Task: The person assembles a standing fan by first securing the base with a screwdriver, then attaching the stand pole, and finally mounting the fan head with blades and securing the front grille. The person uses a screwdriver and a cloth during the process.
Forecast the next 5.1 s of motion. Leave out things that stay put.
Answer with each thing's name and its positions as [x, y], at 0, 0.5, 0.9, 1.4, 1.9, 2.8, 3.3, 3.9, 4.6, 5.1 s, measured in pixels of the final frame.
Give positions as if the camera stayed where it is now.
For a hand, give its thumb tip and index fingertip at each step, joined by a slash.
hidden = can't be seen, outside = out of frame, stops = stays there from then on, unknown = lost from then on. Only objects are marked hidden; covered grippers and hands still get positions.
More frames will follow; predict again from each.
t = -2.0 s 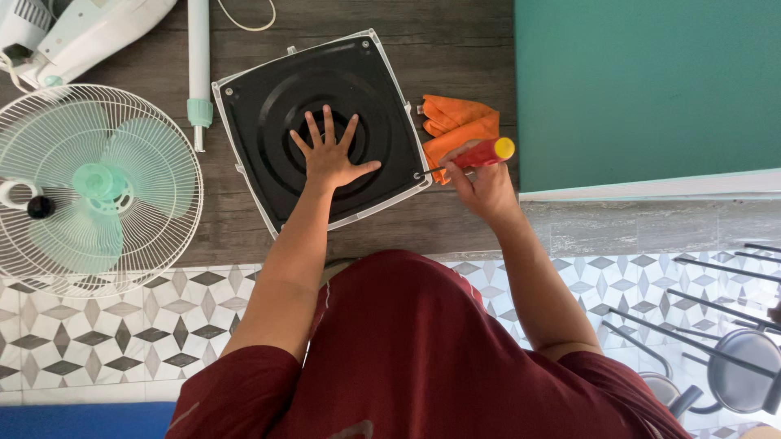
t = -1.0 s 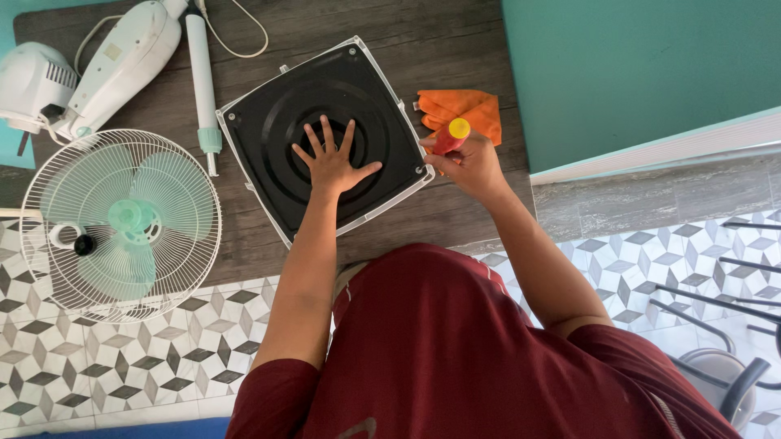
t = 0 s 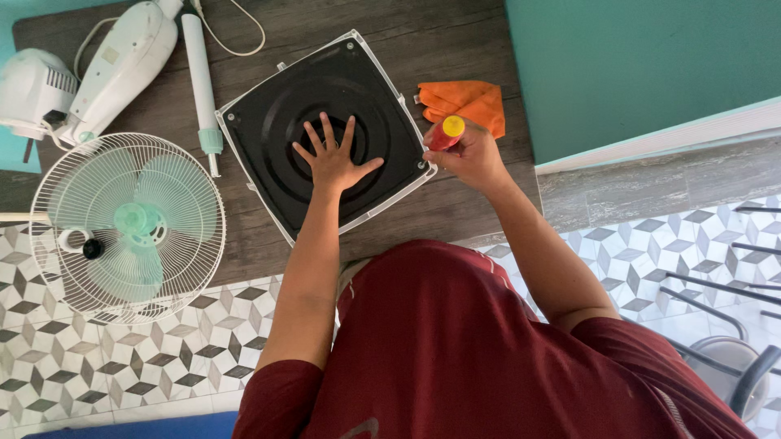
red-handled screwdriver: [441, 140] [441, 139] [439, 140] [440, 145] [434, 134] [420, 158] [429, 159] [435, 152] [427, 142] [416, 162]
left hand: [385, 163]/[352, 120] [382, 158]/[352, 120] [436, 172]/[426, 147] [439, 157]/[432, 157] [356, 151]/[323, 113] [363, 156]/[328, 115] stops
right hand: [426, 159]/[432, 144] [422, 157]/[434, 142] [420, 157]/[431, 142] [451, 160]/[414, 113] [436, 142]/[426, 141] [435, 134]/[415, 147] [448, 131]/[454, 156] [465, 126]/[447, 134] [444, 99]/[430, 111] [434, 148]/[414, 155]

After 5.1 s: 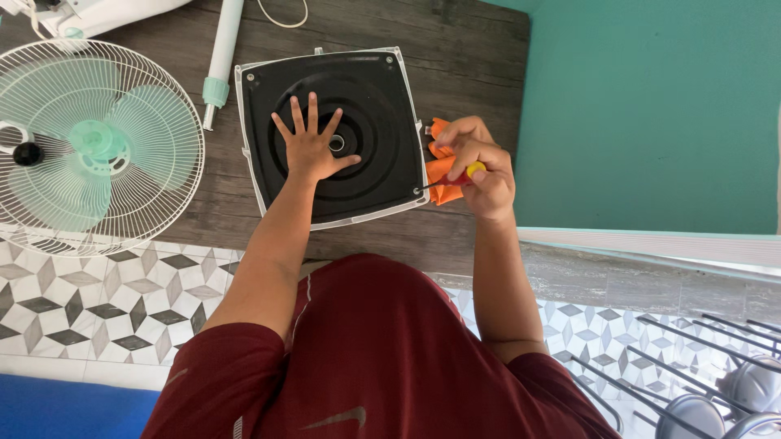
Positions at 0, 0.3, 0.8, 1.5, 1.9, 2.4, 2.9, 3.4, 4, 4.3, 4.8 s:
red-handled screwdriver: [454, 179] [449, 187] [431, 170] [454, 154] [452, 159] [465, 174] [458, 178] [451, 170] [457, 172] [458, 167] [462, 175]
left hand: [360, 161]/[339, 112] [360, 160]/[339, 110] [350, 167]/[328, 115] [349, 169]/[325, 120] [350, 166]/[328, 117] [358, 167]/[335, 119] [360, 170]/[335, 121] [348, 168]/[323, 118] stops
right hand: [478, 172]/[452, 173] [461, 185]/[437, 195] [435, 161]/[418, 161] [463, 151]/[439, 169] [475, 129]/[460, 130] [482, 156]/[464, 158] [464, 153]/[451, 177] [467, 157]/[442, 159] [461, 161]/[455, 184] [477, 150]/[457, 155] [470, 177]/[445, 180]

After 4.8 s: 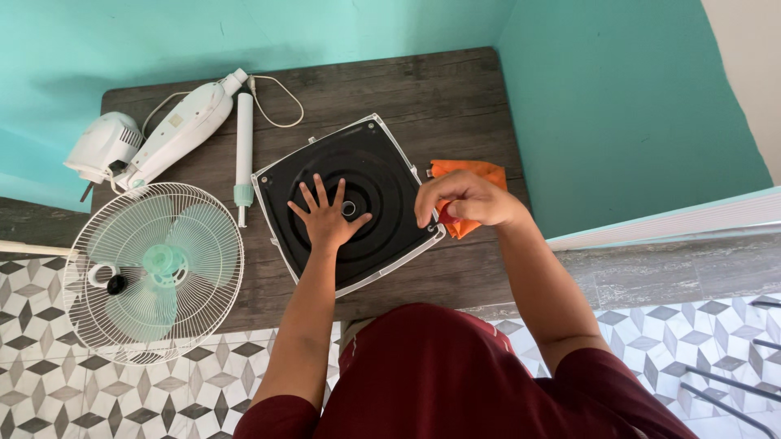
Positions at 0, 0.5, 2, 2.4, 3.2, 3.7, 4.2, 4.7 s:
right hand: [453, 215]/[432, 223] [442, 199]/[448, 213] [459, 175]/[446, 188] [449, 218]/[440, 233] [458, 167]/[443, 185] [447, 215]/[453, 230] [458, 164]/[447, 184] [455, 219]/[462, 226]

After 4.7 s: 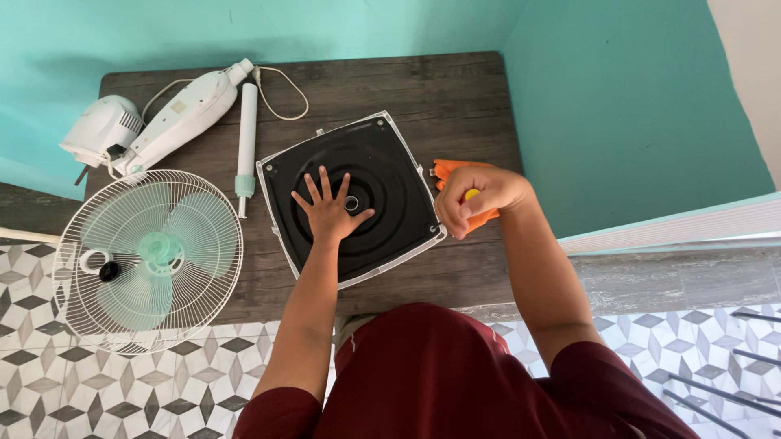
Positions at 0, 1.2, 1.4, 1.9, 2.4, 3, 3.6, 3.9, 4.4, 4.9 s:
red-handled screwdriver: [461, 204] [448, 202] [450, 194] [445, 197] [445, 208] [444, 199] [434, 205] [446, 205] [453, 201] [450, 178]
right hand: [464, 216]/[470, 224] [444, 186]/[451, 211] [454, 161]/[453, 190] [441, 175]/[435, 192] [436, 197]/[446, 217] [441, 178]/[435, 194] [422, 197]/[437, 217] [446, 176]/[446, 203] [446, 180]/[446, 195] [428, 199]/[427, 217]

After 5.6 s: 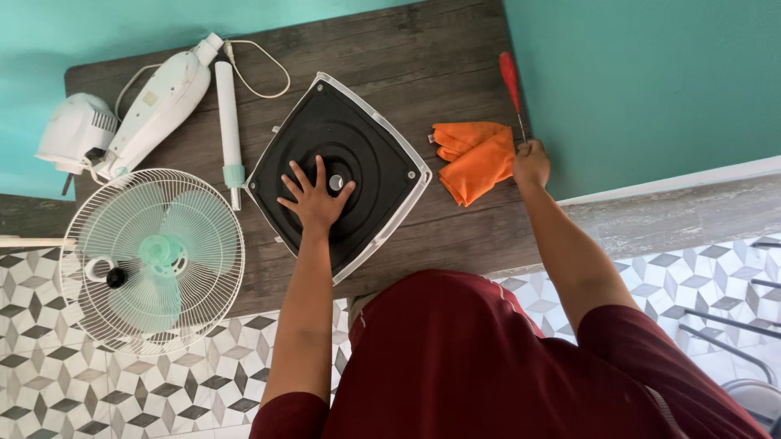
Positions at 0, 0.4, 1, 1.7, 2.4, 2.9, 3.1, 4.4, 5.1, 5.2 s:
red-handled screwdriver: [517, 110] [518, 119] [475, 139] stops
square black fan base with white rim: [336, 179] [334, 180] [336, 187] [331, 188] [323, 190] [324, 193] [324, 191] [334, 184] stops
orange cloth: [473, 159] [473, 159] [473, 159] [370, 189] [251, 128] [247, 160] [246, 150] [296, 123] [230, 191] [263, 185]
left hand: [353, 186]/[318, 159] [354, 187]/[319, 160] [364, 201]/[331, 163] [290, 239]/[256, 237] [284, 236]/[253, 219] [281, 231]/[253, 214] [282, 229]/[254, 211] [285, 231]/[263, 208] stops
right hand: [523, 142]/[521, 145] [513, 161]/[531, 143] [442, 182]/[452, 142] [405, 194]/[418, 159] [361, 100]/[352, 74] [336, 164]/[318, 131] [319, 140]/[309, 108] [351, 119]/[338, 86] [335, 181]/[311, 172] [354, 184]/[340, 174]

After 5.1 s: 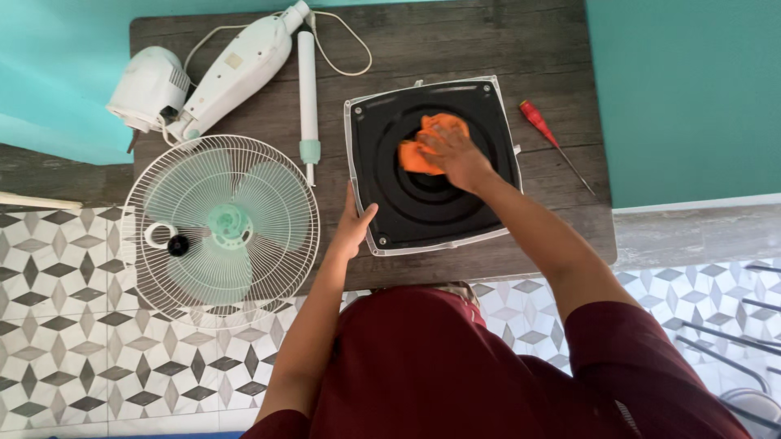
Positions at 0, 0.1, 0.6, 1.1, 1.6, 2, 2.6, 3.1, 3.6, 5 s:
orange cloth: [432, 145] [452, 145] [386, 169] [408, 178] [478, 88] [354, 160] [524, 165] [413, 148] [462, 218] [546, 205]
left hand: [377, 204]/[351, 183] [376, 203]/[352, 183] [377, 203]/[349, 182] [378, 203]/[351, 181] [373, 205]/[346, 183] [323, 192]/[357, 184] [380, 207]/[355, 176] [375, 201]/[349, 178] [380, 205]/[358, 180] [339, 148]/[350, 166]
right hand: [441, 163]/[417, 151] [457, 168]/[442, 157] [404, 188]/[384, 164] [427, 197]/[410, 182] [482, 110]/[480, 73] [359, 188]/[339, 174] [535, 181]/[513, 165] [418, 174]/[405, 152] [486, 224]/[469, 215] [529, 99]/[513, 120]

